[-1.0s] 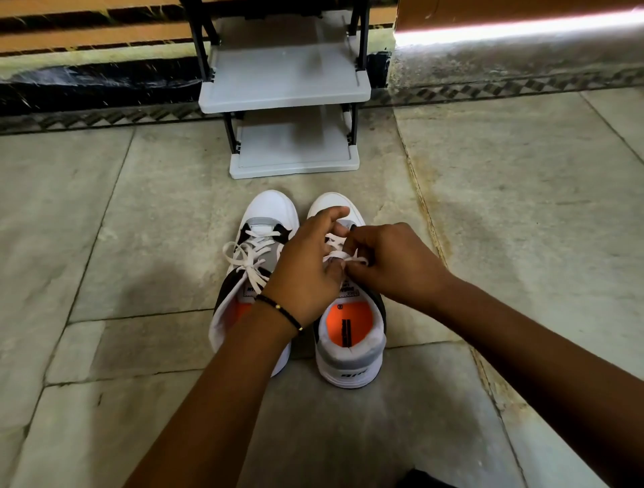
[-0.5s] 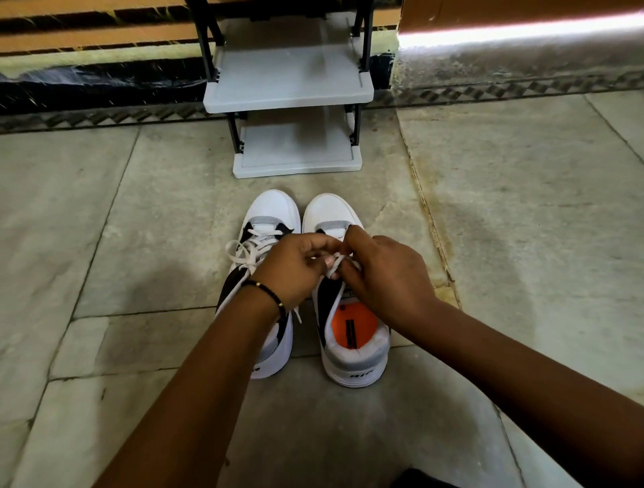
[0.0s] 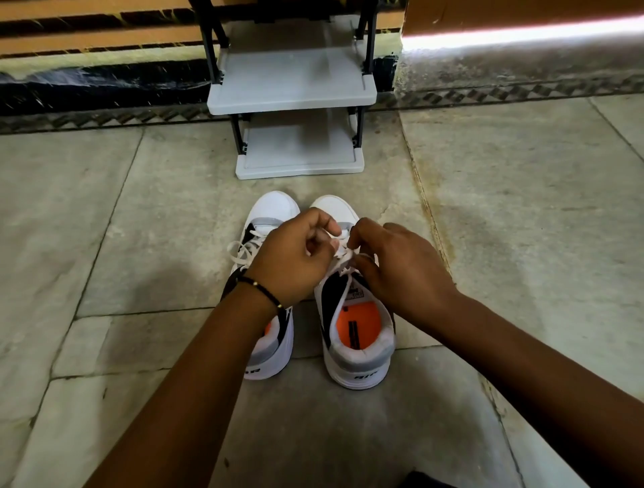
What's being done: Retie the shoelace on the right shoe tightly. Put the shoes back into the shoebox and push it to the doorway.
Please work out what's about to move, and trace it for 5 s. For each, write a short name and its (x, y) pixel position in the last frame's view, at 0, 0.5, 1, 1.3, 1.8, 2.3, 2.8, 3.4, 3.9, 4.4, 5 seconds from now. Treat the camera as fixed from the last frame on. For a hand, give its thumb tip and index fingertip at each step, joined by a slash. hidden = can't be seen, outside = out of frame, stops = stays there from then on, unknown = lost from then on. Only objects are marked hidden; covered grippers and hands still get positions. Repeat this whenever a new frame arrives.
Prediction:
white and black sneaker with orange insole: (259, 282) (259, 282) (259, 282) (259, 282) (261, 292) (244, 235) (184, 162) hidden hidden outside outside
white and black sneaker with orange insole: (349, 293) (349, 293) (349, 293) (349, 293) (335, 291) (323, 265) (307, 222) hidden outside outside outside
white shoelace: (344, 258) (340, 269) (338, 274) (339, 275) (335, 271) (333, 270) (325, 244) hidden outside outside outside
left hand: (335, 240)/(340, 233) (282, 251)/(296, 246) (275, 246)/(285, 250) (275, 247)/(270, 219) (258, 334)/(254, 260) (266, 326)/(240, 260) (246, 263)/(229, 249) unknown
right hand: (348, 249)/(347, 238) (394, 283)/(382, 289) (391, 289)/(384, 296) (368, 307)/(372, 306) (352, 309)/(354, 310) (342, 294)/(347, 254) (344, 266)/(344, 229) unknown

